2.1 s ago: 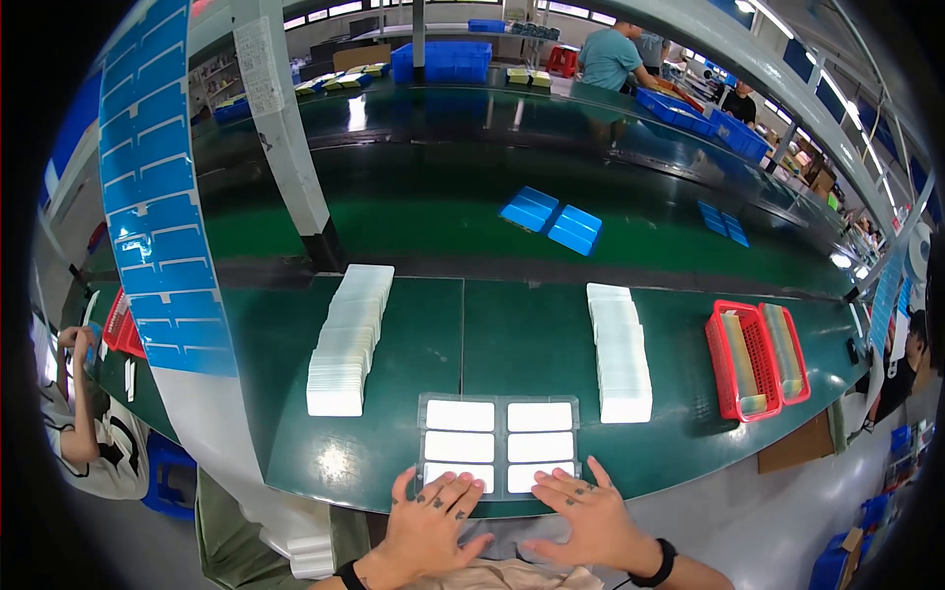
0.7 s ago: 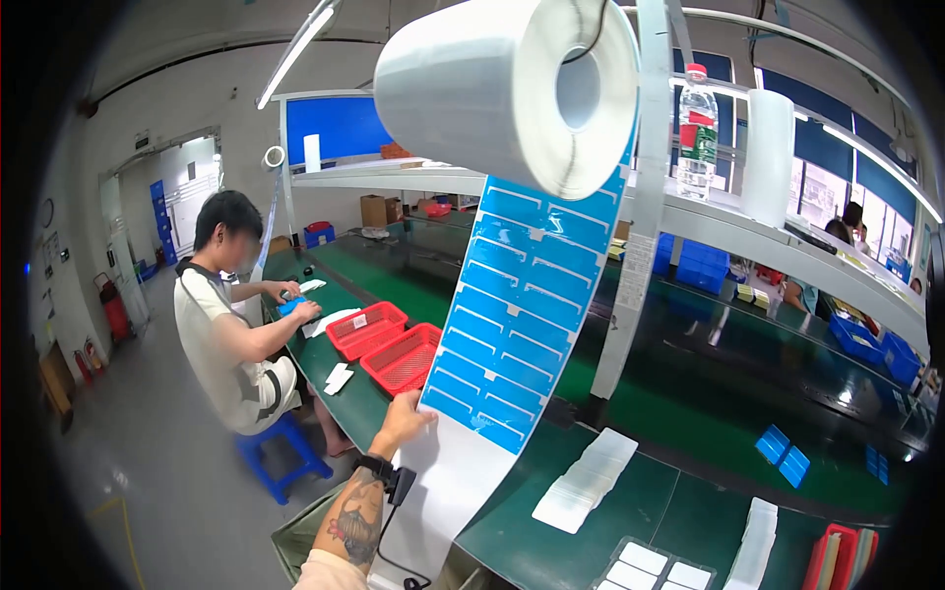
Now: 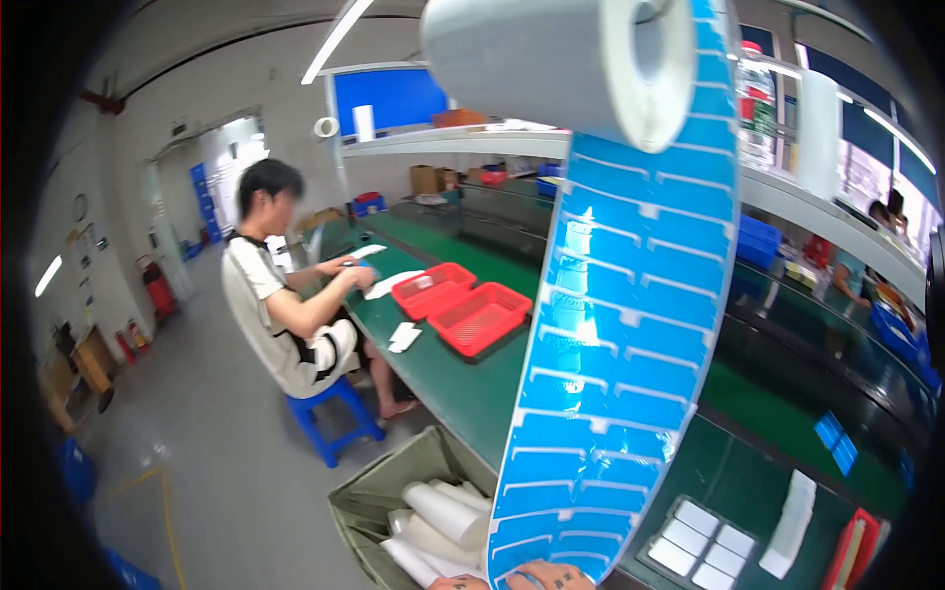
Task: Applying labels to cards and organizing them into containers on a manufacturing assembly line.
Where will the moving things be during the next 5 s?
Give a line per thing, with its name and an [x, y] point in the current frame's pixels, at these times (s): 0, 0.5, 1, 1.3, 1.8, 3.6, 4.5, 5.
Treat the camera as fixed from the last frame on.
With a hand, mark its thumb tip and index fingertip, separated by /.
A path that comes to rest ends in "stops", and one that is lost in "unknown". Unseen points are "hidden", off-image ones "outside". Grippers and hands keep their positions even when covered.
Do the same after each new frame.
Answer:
roll strip of blue labels: [620, 339] [703, 368] [539, 307] [653, 297] stops
blue label sheet: hidden hidden [786, 577] [766, 583] [666, 574] outside [696, 550] [705, 547]
left hand: outside [516, 582]/[531, 571] [420, 482]/[419, 446] [611, 573]/[625, 580] [603, 577]/outside outside [645, 504]/[651, 485] [665, 510]/[667, 507]
right hand: outside/[509, 577] [555, 584]/[581, 558] unknown

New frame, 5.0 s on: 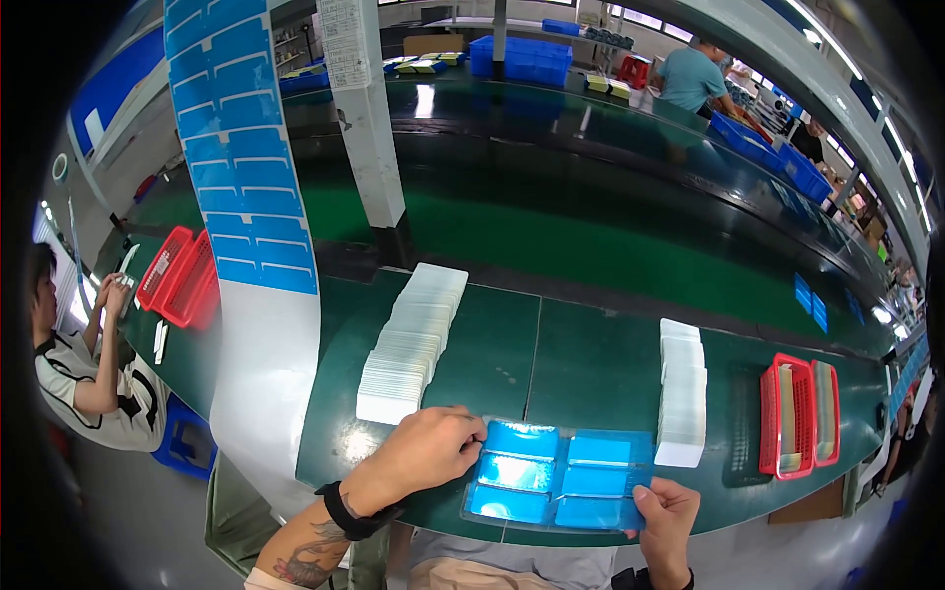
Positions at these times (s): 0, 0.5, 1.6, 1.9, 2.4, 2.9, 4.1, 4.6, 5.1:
left hand: [476, 445]/[480, 436] [477, 442]/[477, 439] [479, 441]/[480, 437] [466, 486]/[466, 478] [453, 503]/[455, 502] [456, 504]/[457, 504] [464, 507]/[466, 500] [500, 501]/[508, 474] [473, 528]/[474, 492]
right hand: [636, 489]/[628, 486] [633, 496]/[628, 491] [637, 494]/[630, 489] [632, 495]/[632, 487] [626, 498]/[626, 488] [651, 485]/[651, 481] [633, 528]/[633, 526] [607, 509]/[599, 480] [616, 496]/[633, 486]

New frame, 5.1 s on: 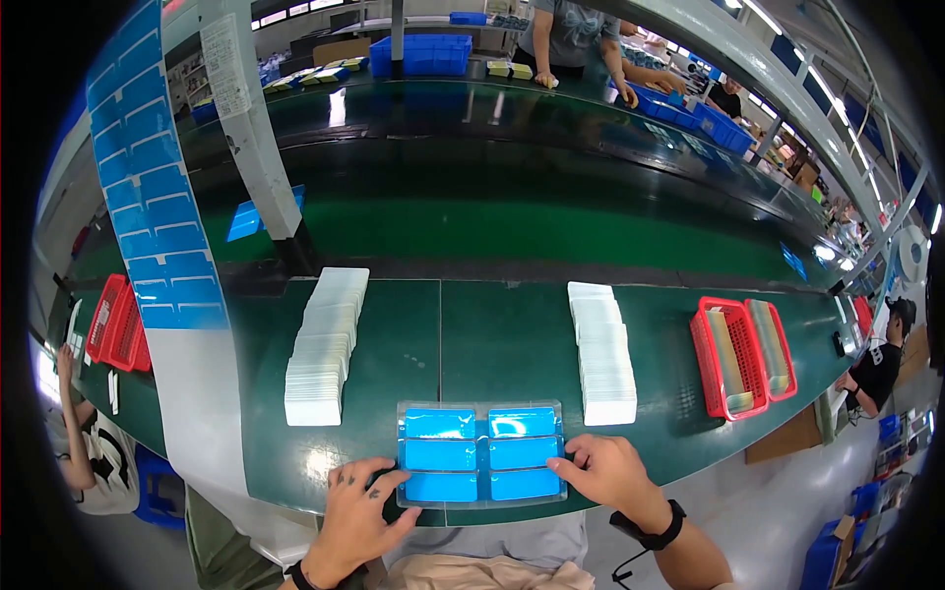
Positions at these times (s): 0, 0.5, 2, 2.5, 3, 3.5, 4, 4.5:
blue label sheet: [481, 454] [453, 462] [682, 213] stops
small bunch of white cards: hidden hidden [327, 429] [322, 450] [322, 452] [323, 455] [326, 469] [378, 452]
small bunch of white cards: hidden hidden [613, 416] [613, 416] [608, 419] [607, 419] [605, 429] [573, 447]
left hand: [417, 514]/[408, 478] [433, 510]/[377, 445] [310, 438]/[320, 410] [313, 458]/[309, 436] [314, 460]/[307, 439] [311, 461]/[303, 444] [313, 472]/[307, 460] [362, 440]/[391, 452]
right hand: [552, 463]/[568, 450] [516, 464]/[540, 478] [636, 441]/[641, 437] [611, 423]/[614, 399] [607, 426]/[611, 405] [606, 425]/[614, 406] [610, 437]/[616, 423] [575, 440]/[558, 452]

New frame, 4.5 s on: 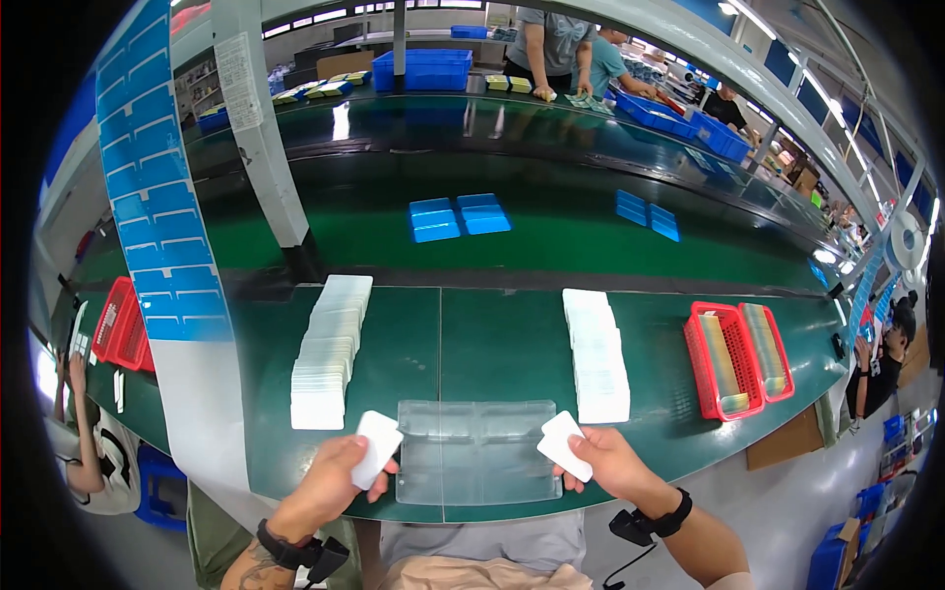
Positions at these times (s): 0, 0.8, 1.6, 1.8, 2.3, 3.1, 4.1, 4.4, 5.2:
roll strip of blue labels: [151, 214] [151, 214] [151, 214] [151, 214] [151, 214] [151, 214] [151, 214] [151, 214] [89, 243]
small bunch of white cards: [375, 447] [384, 444] [441, 440] [449, 415] [436, 422] stops
small bunch of white cards: [564, 445] [561, 442] [523, 415] [511, 420] stops
left hand: [361, 437]/[388, 449] [396, 453]/[406, 441] [418, 446]/[437, 433] [443, 422]/[455, 406] [449, 467]/[438, 428] [457, 504]/[448, 455] [460, 513]/[442, 460] [358, 466]/[343, 426] [239, 564]/[225, 534]
right hand: [567, 439]/[551, 451] [557, 434]/[555, 448] [535, 424]/[527, 413] [517, 420]/[518, 411] [506, 484]/[516, 438] [506, 509]/[519, 464] [495, 509]/[511, 468] [566, 503]/[569, 483] outside/[336, 586]

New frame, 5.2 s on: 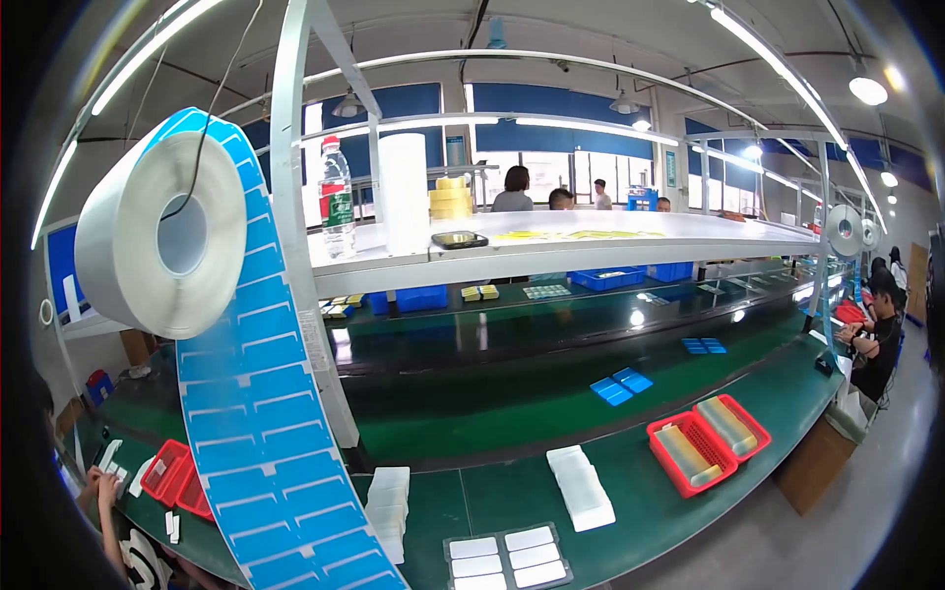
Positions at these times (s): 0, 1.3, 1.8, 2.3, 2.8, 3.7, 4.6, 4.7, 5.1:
roll strip of blue labels: [258, 420] [250, 394] stops
blue label sheet: hidden [609, 516] [548, 563] outside [500, 571] [509, 562] [510, 559] [511, 559] [505, 563]
left hand: outside [221, 585]/[197, 565] [444, 586]/[502, 585] outside [415, 573]/[407, 554] [448, 558]/[449, 555] [453, 589]/[453, 586] outside/[454, 588] outside
right hand: outside [664, 482]/[657, 489] outside outside [554, 559]/[546, 555] [566, 554]/[556, 550] stops

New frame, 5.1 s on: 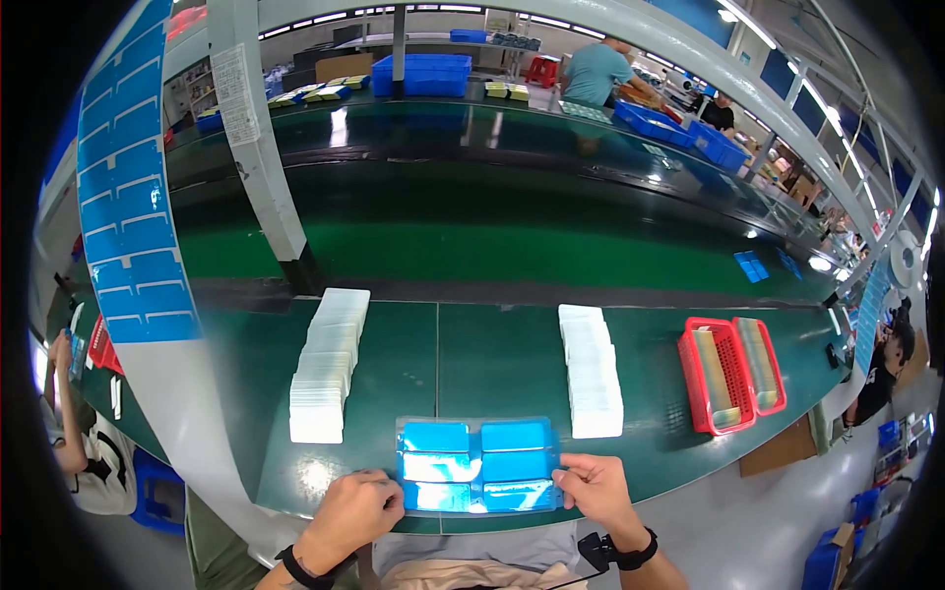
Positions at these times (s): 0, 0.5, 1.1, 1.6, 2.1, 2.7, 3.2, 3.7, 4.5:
blue label sheet: [477, 466] [475, 464] [474, 466] [475, 466] [476, 468] [476, 461] [478, 463] [509, 324] [559, 228]
left hand: [397, 503]/[397, 502] [398, 500]/[397, 498] [396, 502]/[396, 499] [393, 501]/[393, 496] [444, 487]/[451, 462] [431, 506]/[415, 464] [431, 521]/[388, 451] [401, 499]/[372, 442] [320, 445]/[321, 409]
right hand: [555, 474]/[551, 461] [554, 441]/[554, 439] [566, 480]/[563, 481] [579, 497]/[579, 500] [520, 489]/[501, 460] [525, 467]/[542, 446] [541, 466]/[552, 478] [572, 251]/[590, 271] [612, 423]/[621, 419]

